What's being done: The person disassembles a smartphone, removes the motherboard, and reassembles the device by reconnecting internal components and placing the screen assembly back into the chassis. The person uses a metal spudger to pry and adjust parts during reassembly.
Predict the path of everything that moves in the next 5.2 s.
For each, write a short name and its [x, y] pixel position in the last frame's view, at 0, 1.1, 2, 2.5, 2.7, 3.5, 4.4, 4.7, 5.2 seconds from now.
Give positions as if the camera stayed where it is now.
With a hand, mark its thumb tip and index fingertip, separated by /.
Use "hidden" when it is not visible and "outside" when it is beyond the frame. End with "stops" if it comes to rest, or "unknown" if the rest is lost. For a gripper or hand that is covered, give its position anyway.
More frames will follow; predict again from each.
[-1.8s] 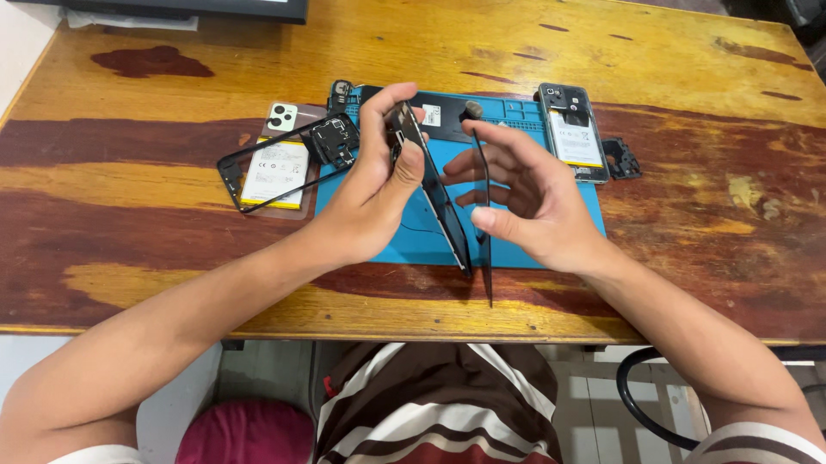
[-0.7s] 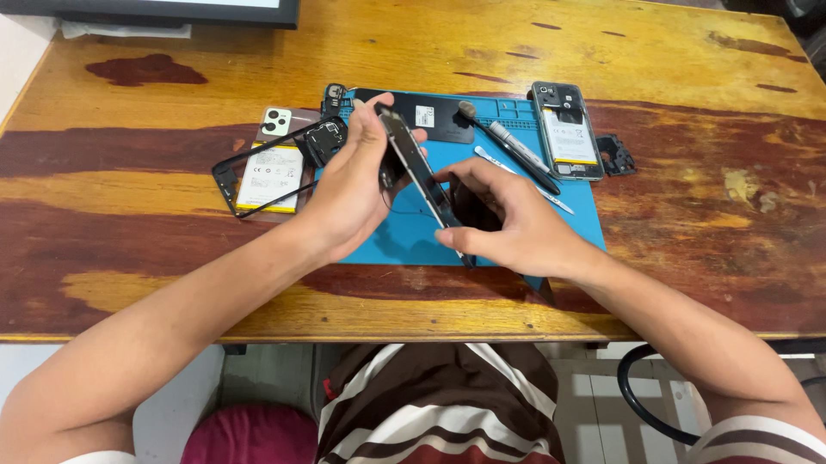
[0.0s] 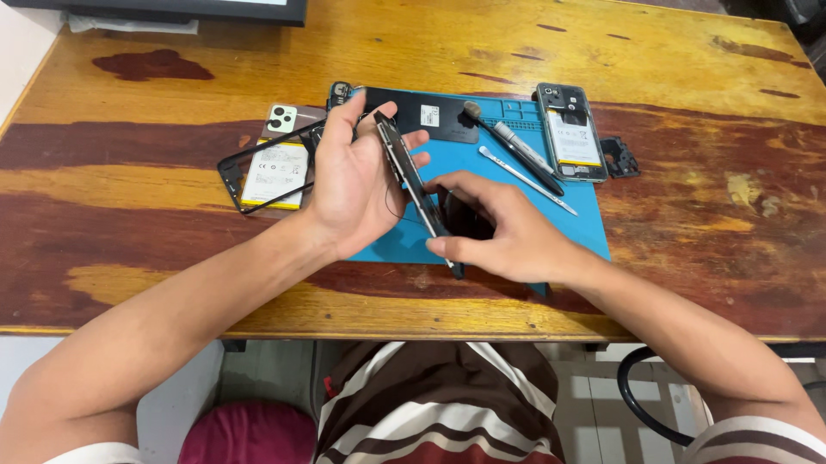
open smartphone chassis: [418, 193] [423, 194] [444, 211] [446, 214] [446, 213] [445, 221] [434, 218] stops
screen panel with orange flex cable: [470, 215] [489, 217] [520, 226] stops
blue phone motherboard: hidden [390, 159] [422, 182] [437, 172] [444, 167] [448, 168] [441, 166] [435, 160] [435, 168]
left hand: [350, 98]/[400, 107] [382, 113]/[411, 114] [420, 146]/[428, 120] [425, 154]/[432, 124] [429, 158]/[432, 128] [436, 201]/[440, 137] [437, 199]/[434, 129] [438, 184]/[436, 130] [426, 160]/[438, 143]
right hand: [436, 250]/[428, 198] [465, 172]/[475, 146] [431, 221]/[448, 132] [439, 204]/[454, 137] [445, 199]/[453, 140] [460, 198]/[467, 140] [465, 201]/[458, 150] [462, 193]/[461, 156] [458, 196]/[453, 158]

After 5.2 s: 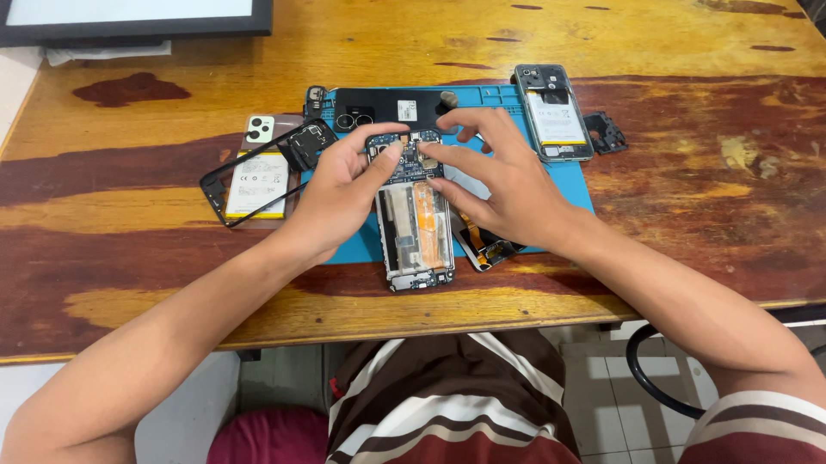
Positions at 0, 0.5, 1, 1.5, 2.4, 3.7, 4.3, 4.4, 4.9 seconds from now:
open smartphone chassis: [413, 213] [411, 215] [410, 219] [395, 191] [388, 166] [358, 164] [342, 173] [338, 175] [344, 181]
screen panel with orange flex cable: [476, 222] [476, 222] [476, 222] [476, 222] hidden [457, 215] [459, 219] [461, 217] [466, 153]
blue phone motherboard: [408, 159] [406, 161] [410, 166] [392, 138] [370, 118] [347, 109] hidden hidden hidden
left hand: [398, 151]/[411, 133] [402, 156]/[416, 150] [406, 163]/[415, 152] [389, 146]/[394, 133] [373, 129]/[360, 125] [327, 102]/[350, 95] [327, 111]/[343, 113] [328, 119]/[342, 110] [333, 128]/[342, 120]
right hand: [434, 185]/[423, 147] [431, 187]/[419, 141] [435, 177]/[456, 188] [459, 142]/[455, 151] [418, 205]/[431, 197] [470, 256]/[502, 209] [475, 256]/[509, 215] [474, 255]/[514, 224] [451, 201]/[468, 193]

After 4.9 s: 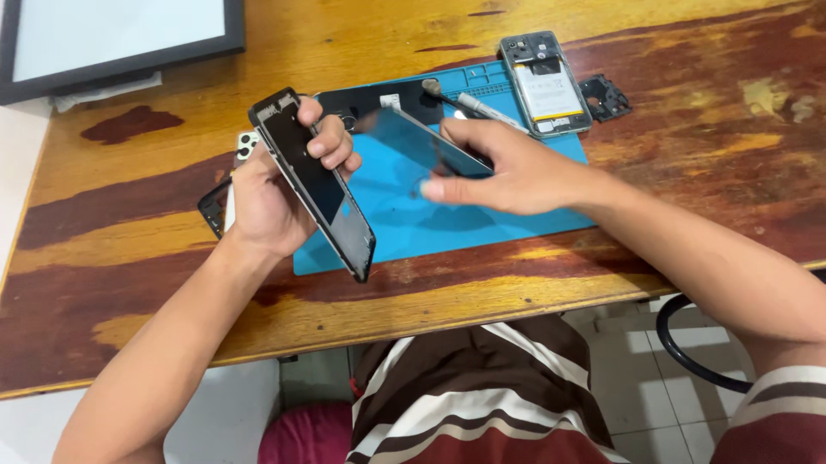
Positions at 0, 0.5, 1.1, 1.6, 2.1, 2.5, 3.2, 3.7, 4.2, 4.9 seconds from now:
open smartphone chassis: [316, 186] [336, 187] [328, 185] [333, 184] [381, 182] [381, 185] [380, 185] [367, 166] [372, 155] [402, 168]
screen panel with orange flex cable: [426, 146] [398, 142] [378, 177] [376, 179] [391, 175] [391, 182] [385, 184] [377, 167] hidden hidden
blue phone motherboard: hidden hidden hidden hidden hidden hidden hidden hidden [345, 107] [359, 168]
left hand: [295, 132]/[305, 122] [305, 138]/[313, 135] [299, 127]/[308, 132] [304, 133]/[313, 134] [331, 133]/[348, 116] [334, 139]/[361, 113] [348, 148]/[377, 127] [330, 126]/[363, 128] [328, 116]/[345, 107] [357, 165]/[345, 142]
right hand: [435, 192]/[457, 180] [413, 204]/[429, 182] [401, 234]/[411, 202] [400, 237]/[409, 196] [403, 214]/[395, 162] [402, 226]/[390, 174] [400, 255]/[390, 168] [390, 229]/[415, 201] [405, 181]/[429, 187] [434, 215]/[427, 128]

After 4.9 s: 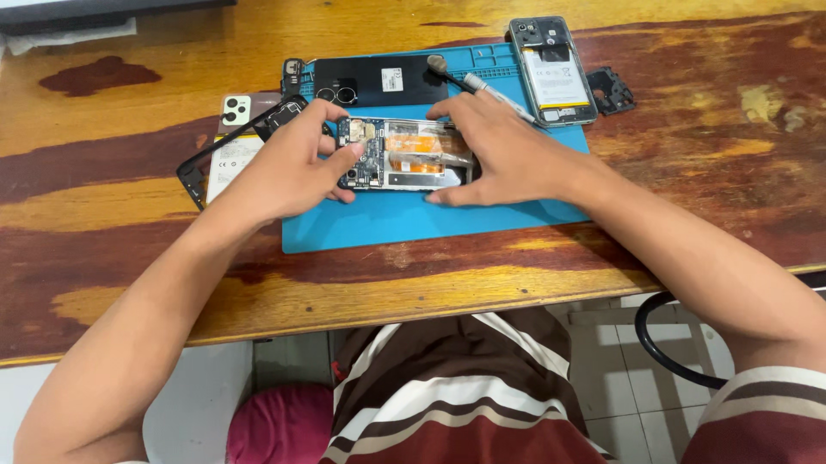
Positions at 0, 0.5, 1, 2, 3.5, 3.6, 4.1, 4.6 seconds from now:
open smartphone chassis: [408, 155] [405, 167] [407, 180] [407, 179] [402, 191] stops
blue phone motherboard: [361, 152] [358, 169] [358, 183] [357, 184] [359, 197] stops
left hand: [361, 149]/[347, 124] [356, 173]/[340, 141] [366, 206]/[358, 146] [365, 233]/[367, 154] [368, 260]/[365, 198] [374, 264]/[363, 198] stops
right hand: [437, 205]/[435, 115] [435, 207]/[423, 131] [441, 219]/[415, 138] [462, 217]/[434, 148] [419, 262]/[388, 203] [420, 260]/[389, 203] stops

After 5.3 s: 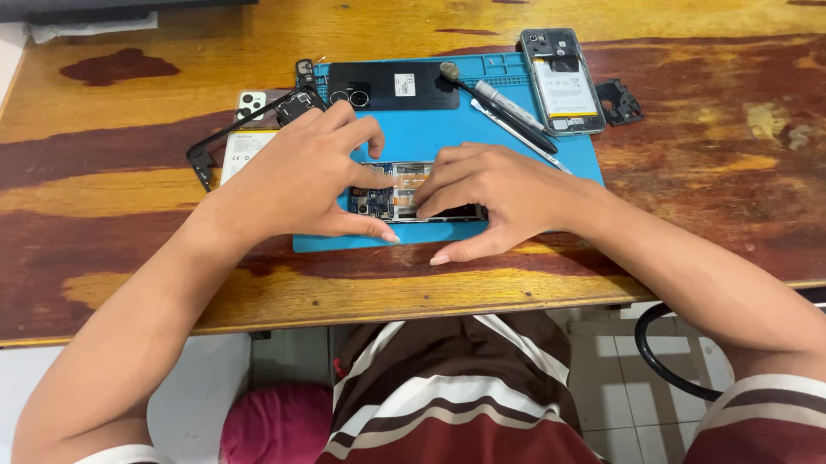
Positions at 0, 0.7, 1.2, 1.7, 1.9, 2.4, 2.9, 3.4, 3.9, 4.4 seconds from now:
left hand: [387, 249]/[388, 186] [379, 246]/[383, 190] [377, 247]/[383, 192] [375, 249]/[379, 192] [377, 251]/[378, 192] [396, 259]/[363, 197] [406, 254]/[377, 189] [396, 246]/[380, 187] [405, 259]/[388, 195] [390, 241]/[379, 183]

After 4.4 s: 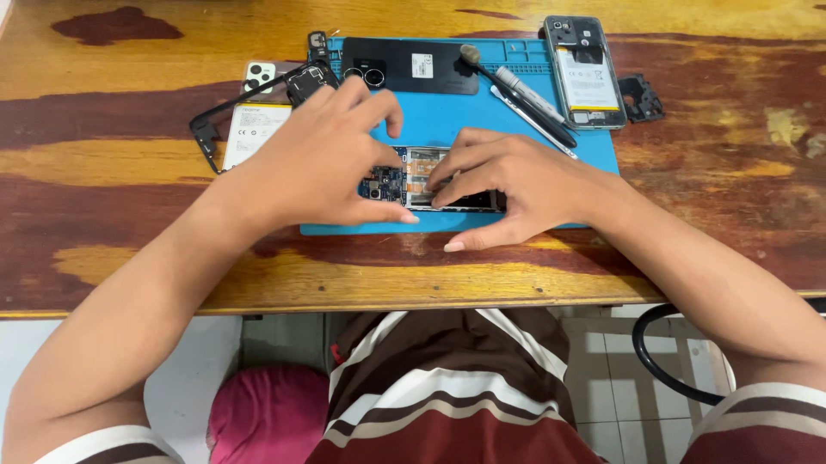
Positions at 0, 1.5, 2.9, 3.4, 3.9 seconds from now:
left hand: [404, 228]/[395, 167] [421, 243]/[426, 179] [418, 247]/[422, 185] [423, 252]/[429, 182] [470, 242]/[492, 167]
right hand: [458, 254]/[438, 209] [524, 164]/[498, 153] [518, 179]/[510, 173] [526, 166]/[511, 155] [531, 161]/[515, 152]

